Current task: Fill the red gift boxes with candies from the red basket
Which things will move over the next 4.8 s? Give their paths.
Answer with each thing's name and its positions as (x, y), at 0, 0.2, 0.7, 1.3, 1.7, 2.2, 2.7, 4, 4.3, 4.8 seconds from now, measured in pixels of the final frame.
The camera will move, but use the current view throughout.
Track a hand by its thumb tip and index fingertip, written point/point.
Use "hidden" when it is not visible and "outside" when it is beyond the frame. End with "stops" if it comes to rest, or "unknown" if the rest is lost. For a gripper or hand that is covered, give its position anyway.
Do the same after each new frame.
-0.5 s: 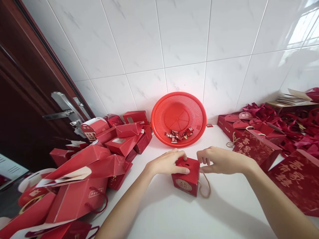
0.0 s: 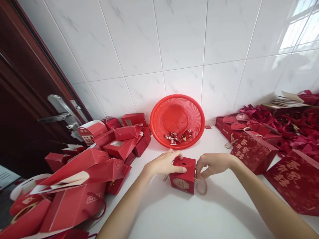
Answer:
small red gift box with rope handles: (183, 175) (182, 174) (183, 175) (198, 181) (204, 165) (264, 152) (302, 144) hidden hidden hidden
left hand: (186, 170)/(180, 162) (186, 171)/(180, 162) (186, 167)/(186, 158) (205, 178)/(202, 140) (190, 152)/(188, 138) (203, 168)/(201, 164) (202, 174)/(202, 173) (201, 177)/(203, 176) (191, 160)/(193, 159) (141, 127)/(121, 119)
right hand: (202, 177)/(197, 183) (200, 180)/(195, 182) (198, 154)/(195, 148) (192, 155)/(189, 147) (214, 134)/(216, 131) unknown

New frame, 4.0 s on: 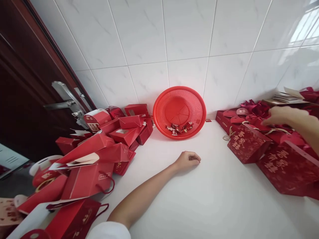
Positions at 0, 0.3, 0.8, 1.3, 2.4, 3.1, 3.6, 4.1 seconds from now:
red floral gift bag with gold characters: (131, 122) (131, 122) (136, 120) (134, 115) (195, 152) (196, 159) (199, 162) (202, 163)
red plastic basket: (179, 113) (179, 113) (179, 113) (179, 113) (179, 113) (179, 113) (181, 114) (182, 126)
left hand: (199, 163)/(201, 163) (190, 149)/(192, 148) (144, 117)/(126, 108) (141, 113)/(119, 102) (190, 139)/(189, 131) (194, 149)/(194, 145) (196, 151)/(202, 145) (196, 151)/(204, 147)

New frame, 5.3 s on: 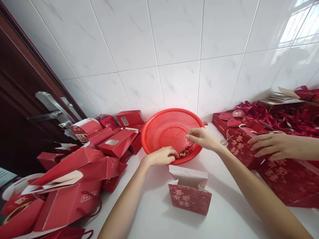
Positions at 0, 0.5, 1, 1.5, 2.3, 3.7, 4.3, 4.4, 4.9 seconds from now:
red plastic basket: (173, 135) (176, 134) (176, 134) (177, 133) (177, 131) (176, 131) (177, 132) (177, 134) (178, 142)
dark red candy packet: hidden hidden hidden (182, 141) (183, 134) (181, 144) (184, 140) stops
left hand: (173, 158)/(179, 160) (173, 160)/(175, 142) (178, 160)/(176, 158) (172, 145)/(175, 143) (173, 143)/(176, 135) (171, 157)/(181, 155) (167, 152)/(172, 145) (168, 156)/(174, 151) (178, 163)/(187, 165)
right hand: (185, 136)/(188, 141) (182, 157)/(182, 146) (182, 154)/(186, 155) (183, 137)/(184, 142) (183, 136)/(186, 137) (181, 144)/(184, 142) (184, 139)/(187, 140) (184, 142)/(187, 142) (182, 137)/(186, 140)

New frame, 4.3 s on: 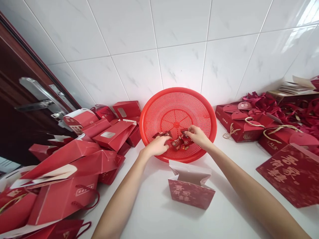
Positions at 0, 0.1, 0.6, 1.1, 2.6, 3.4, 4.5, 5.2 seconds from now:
red plastic basket: (178, 125) (178, 127) (179, 136) (182, 138) stops
left hand: (166, 146)/(172, 138) (167, 149)/(174, 144) (178, 157)/(188, 159) (177, 162)/(188, 162) (179, 163)/(179, 169) (179, 158)/(185, 163) (165, 145)/(171, 136) (175, 160)/(169, 158)

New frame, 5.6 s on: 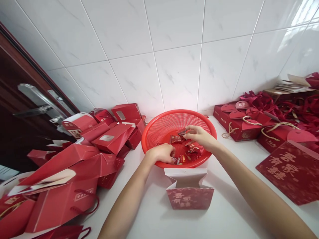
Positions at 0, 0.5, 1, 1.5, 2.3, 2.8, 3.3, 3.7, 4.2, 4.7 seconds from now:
red floral gift bag with gold characters: (189, 193) (189, 193) (189, 193) (189, 193) (189, 193) (188, 182) (194, 198) (193, 179) (186, 158) (186, 159)
dark red candy packet: (183, 133) (184, 132) (186, 129) (184, 130) (189, 126) (200, 131) (198, 148) (197, 139) (203, 134) (188, 131)
red candy packet with white label: (175, 160) (176, 157) (171, 136) (172, 128) (180, 129) (186, 148) (188, 179) (188, 157) (193, 153) hidden
left hand: (172, 163)/(171, 160) (173, 164)/(177, 159) (175, 140)/(176, 127) (172, 132)/(172, 119) (171, 131)/(171, 119) (173, 155)/(180, 161) (173, 168)/(181, 171) (178, 153)/(185, 156) (179, 154)/(187, 140) (176, 155)/(184, 141)
right hand: (183, 136)/(182, 133) (183, 135)/(183, 131) (185, 132)/(186, 129) (182, 134)/(183, 132) (184, 130)/(187, 123) (196, 146)/(195, 135) (195, 158)/(195, 155) (193, 146)/(193, 143) (197, 144)/(195, 138) (189, 137)/(185, 137)

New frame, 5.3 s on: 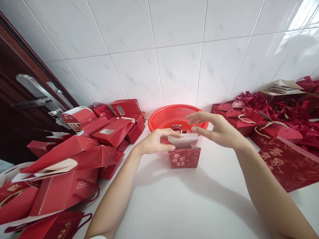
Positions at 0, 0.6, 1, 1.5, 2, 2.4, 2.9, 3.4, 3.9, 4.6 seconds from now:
red floral gift bag with gold characters: (184, 154) (184, 152) (184, 147) (187, 146) (189, 149) (186, 146) (239, 124) (248, 135) (255, 136) (257, 137)
left hand: (176, 149)/(182, 138) (177, 142)/(181, 128) (174, 131)/(177, 124) (173, 130)/(175, 124) (173, 130)/(176, 127) (176, 129)/(175, 119) (183, 136)/(184, 133) (182, 137)/(183, 138) stops
right hand: (192, 128)/(186, 123) (192, 137)/(192, 139) (189, 130)/(193, 134) (192, 126)/(193, 128) (193, 119)/(199, 129) (195, 126)/(199, 131) (255, 112)/(254, 115) (270, 125)/(268, 128) (275, 127)/(275, 131) (274, 130)/(270, 132)

